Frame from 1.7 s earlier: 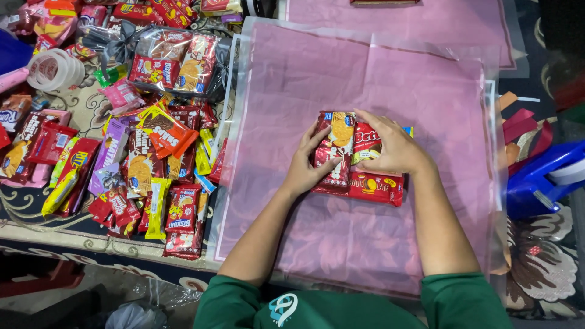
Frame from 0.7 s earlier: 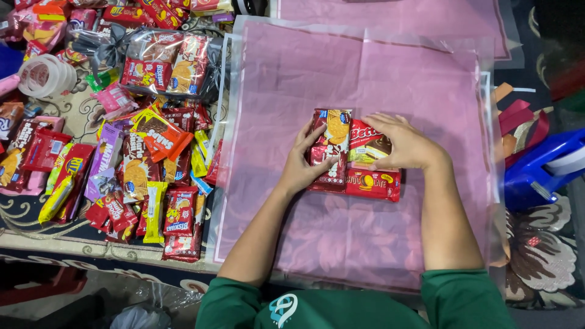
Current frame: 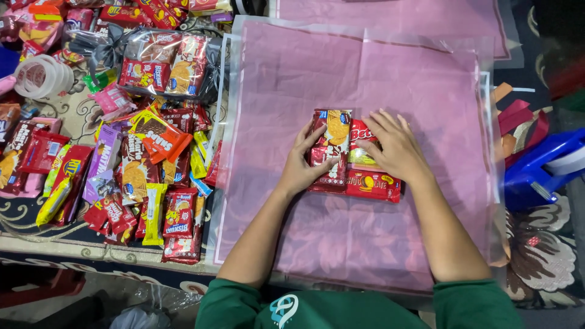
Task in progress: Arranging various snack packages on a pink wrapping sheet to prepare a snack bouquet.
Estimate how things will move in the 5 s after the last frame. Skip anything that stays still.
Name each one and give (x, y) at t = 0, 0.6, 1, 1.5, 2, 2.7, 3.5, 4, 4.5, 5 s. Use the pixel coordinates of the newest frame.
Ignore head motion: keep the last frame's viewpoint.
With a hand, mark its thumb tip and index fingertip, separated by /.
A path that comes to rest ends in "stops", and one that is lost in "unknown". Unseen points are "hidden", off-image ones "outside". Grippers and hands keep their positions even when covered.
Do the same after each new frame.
red and yellow Better biscuit pack: (366, 143) (365, 144) (374, 145) (373, 157) stops
orange and yellow Snaps pack: (161, 137) (161, 137) (161, 137) (161, 137) (161, 137) (154, 141) (382, 117) (387, 132) stops
left hand: (337, 164)/(325, 126) (336, 162)/(326, 126) (336, 162)/(322, 123) (305, 139)/(298, 117) (233, 185)/(222, 172) (213, 210)/(210, 205) (251, 198)/(248, 187) (336, 146)/(323, 119) stops
right hand: (358, 143)/(362, 119) (355, 146)/(359, 119) (362, 169)/(369, 117) (402, 122)/(403, 101) (264, 180)/(254, 168) (159, 161)/(162, 125) (400, 138)/(404, 101) (398, 158)/(401, 116) (390, 156)/(394, 117) (391, 156)/(392, 120)

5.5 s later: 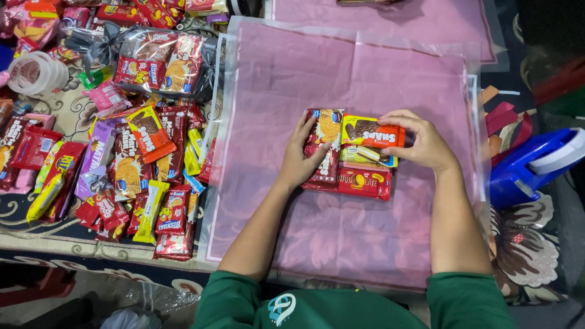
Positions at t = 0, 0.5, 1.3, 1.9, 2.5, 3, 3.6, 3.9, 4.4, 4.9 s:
long yellow snack bar: (150, 211) (150, 211) (150, 211) (150, 211) (150, 211) (150, 211) (150, 211) (150, 211) (150, 211) (136, 224)
left hand: (329, 146)/(315, 116) (329, 145)/(316, 115) (331, 148)/(317, 116) (332, 150)/(317, 117) (333, 152)/(318, 116) (333, 153)/(318, 117) (313, 134)/(296, 106) (272, 151)/(252, 124) (227, 237)/(218, 221) (135, 240)/(121, 238)
right hand: (381, 156)/(379, 124) (361, 145)/(365, 114) (354, 146)/(355, 118) (354, 150)/(355, 122) (356, 160)/(357, 123) (358, 162)/(359, 124) (359, 157)/(360, 112) (343, 157)/(341, 134) (217, 208)/(203, 194) (160, 222)/(140, 207)

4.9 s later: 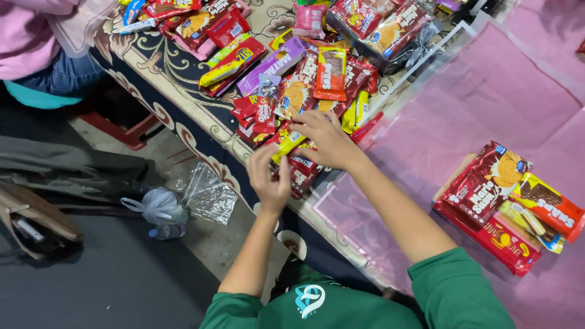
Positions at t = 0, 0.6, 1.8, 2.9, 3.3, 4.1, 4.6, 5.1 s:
long yellow snack bar: (287, 143) (320, 108) (331, 107) (331, 107) (343, 113) (321, 85) (367, 89) (367, 89)
dark red Marie Susu pack: (298, 89) (298, 89) (298, 89) (298, 89) (298, 89) (298, 89) (305, 63) (318, 61)
dark red Marie Susu pack: (344, 91) (344, 91) (344, 84) (379, 77) (370, 72) stops
red Good Time packet: (265, 111) (265, 111) (265, 111) (265, 111) (265, 111) (254, 100) (282, 101) (283, 66)
left hand: (285, 157)/(280, 149) (271, 122)/(250, 108) (269, 118)/(251, 106) (282, 122)/(268, 105) (271, 121)/(258, 106) (271, 123)/(246, 107) (292, 140)/(286, 132) (281, 122)/(263, 106)
right hand: (296, 154)/(292, 131) (327, 108)/(338, 88) (346, 100)/(346, 90) (337, 98)/(337, 98) (315, 113)/(319, 96) (327, 116)/(315, 78) (277, 101)/(281, 77) (327, 97)/(319, 76)

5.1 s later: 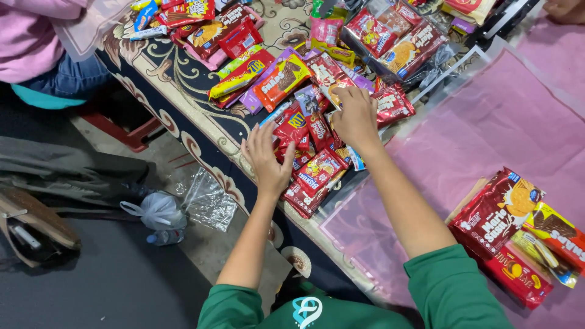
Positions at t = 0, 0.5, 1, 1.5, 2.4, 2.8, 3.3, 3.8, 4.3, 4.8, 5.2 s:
yellow Ronde packet: hidden hidden hidden hidden hidden hidden hidden hidden (338, 75) (295, 153) (272, 150)
dark red Marie Susu pack: (331, 79) (329, 79) (328, 71) (358, 74) (363, 91) stops
small red Ritz pack: (292, 126) (314, 133) stops
purple Matkat wafer pack: (357, 80) (357, 80) (357, 80) (357, 80) (357, 80) (357, 80) (316, 60) stops
left hand: (293, 141)/(276, 124) (304, 156)/(297, 143) (284, 143)/(271, 132) (284, 143)/(272, 133) (282, 143)/(272, 133) (283, 143)/(273, 134) (282, 141)/(273, 131) (284, 144)/(273, 134) (277, 140)/(274, 133) (295, 154)/(282, 143) (260, 146)/(237, 137)
right hand: (339, 115)/(332, 94) (347, 106)/(348, 72) (326, 85)/(339, 60) (324, 90)/(329, 94) (315, 91)/(327, 86) (312, 102)/(327, 78) (332, 74)/(335, 60) (311, 104)/(328, 85) (356, 54)/(340, 53) (295, 152)/(284, 122) (339, 200)/(328, 156)

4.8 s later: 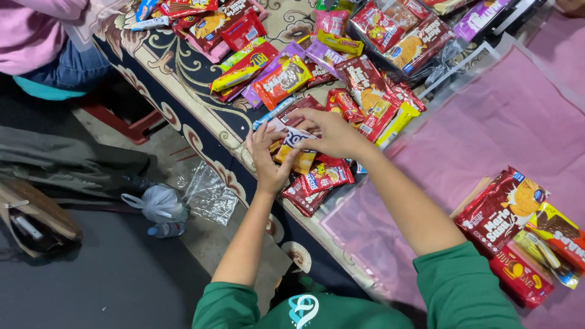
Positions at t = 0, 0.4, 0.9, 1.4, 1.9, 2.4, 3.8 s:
yellow Ronde packet: (296, 149) (273, 145) stops
dark red Marie Susu pack: (365, 86) (365, 86) (365, 86) (355, 90) (367, 102) stops
dark red Marie Susu pack: (405, 96) (405, 96) (405, 96) (405, 96) (361, 110) (367, 103) hidden
red Biskuat pack: (327, 176) (325, 176) (303, 159) (302, 166) stops
left hand: (296, 149)/(283, 138) (261, 141)/(237, 131) (252, 143)/(235, 132) (257, 141)/(241, 131) stops
right hand: (297, 147)/(286, 117) (340, 196)/(330, 152) (315, 172)/(312, 151) (350, 120)/(369, 102) (365, 103)/(367, 91) (373, 104)/(378, 82) (346, 56)/(339, 49)

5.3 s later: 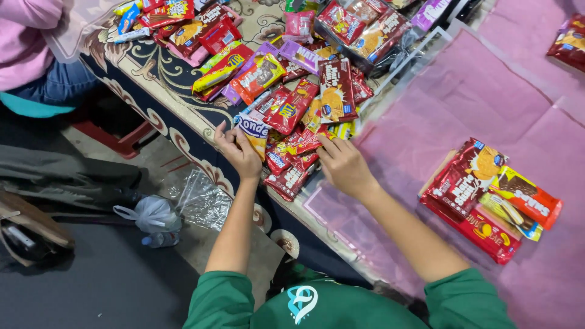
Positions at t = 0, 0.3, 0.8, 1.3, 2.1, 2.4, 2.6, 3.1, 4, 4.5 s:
yellow Ronde packet: (252, 133) (243, 133) (356, 154) (357, 163) (357, 163) (351, 180) (354, 189) stops
pink Ronde packet: (299, 26) (299, 26) (299, 26) (299, 21) (295, 20) (351, 143) (361, 179) (402, 233) (496, 227) (499, 225)
left hand: (240, 131)/(228, 123) (228, 134)/(215, 127) (359, 120)/(349, 113) (308, 34)/(284, 12) (278, 5)/(287, 6) (360, 155)/(354, 126) (362, 184)/(355, 169) (410, 232)/(410, 186) (457, 217)/(462, 189) (459, 219)/(462, 187)
right hand: (320, 158)/(319, 152) (330, 173)/(330, 159) (363, 151)/(373, 136) (358, 160)/(370, 143) (360, 158)/(366, 148) (354, 166)/(356, 157) (370, 196)/(384, 154) (394, 247)/(409, 211) (475, 242)/(516, 213) (477, 242)/(527, 210)

